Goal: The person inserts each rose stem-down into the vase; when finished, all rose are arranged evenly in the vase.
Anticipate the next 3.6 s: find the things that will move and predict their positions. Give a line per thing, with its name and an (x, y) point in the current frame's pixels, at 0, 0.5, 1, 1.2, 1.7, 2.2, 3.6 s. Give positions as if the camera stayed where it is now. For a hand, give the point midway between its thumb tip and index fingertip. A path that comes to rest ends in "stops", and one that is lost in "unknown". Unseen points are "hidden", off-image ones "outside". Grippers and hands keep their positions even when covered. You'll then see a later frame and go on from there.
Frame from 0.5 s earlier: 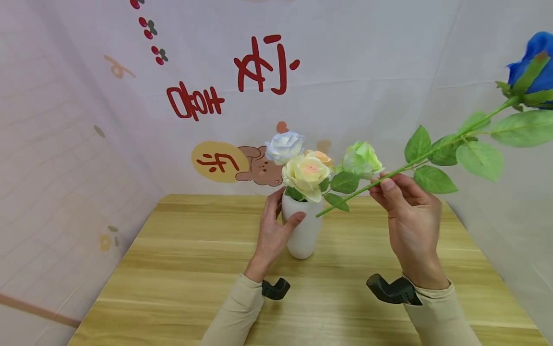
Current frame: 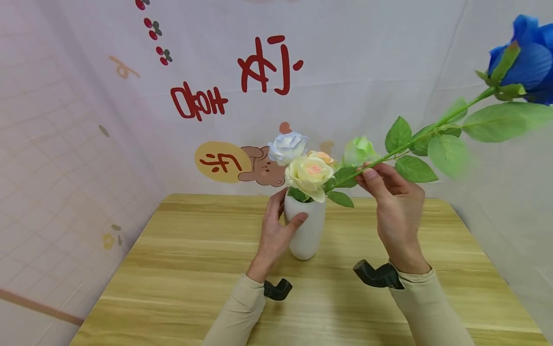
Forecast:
blue rose with green stem: (458, 112) (400, 109) (393, 136) (393, 141) (398, 152) (398, 159) (355, 146)
right hand: (365, 171) (339, 177) (328, 187) (332, 192) (378, 206) (358, 183) (334, 173)

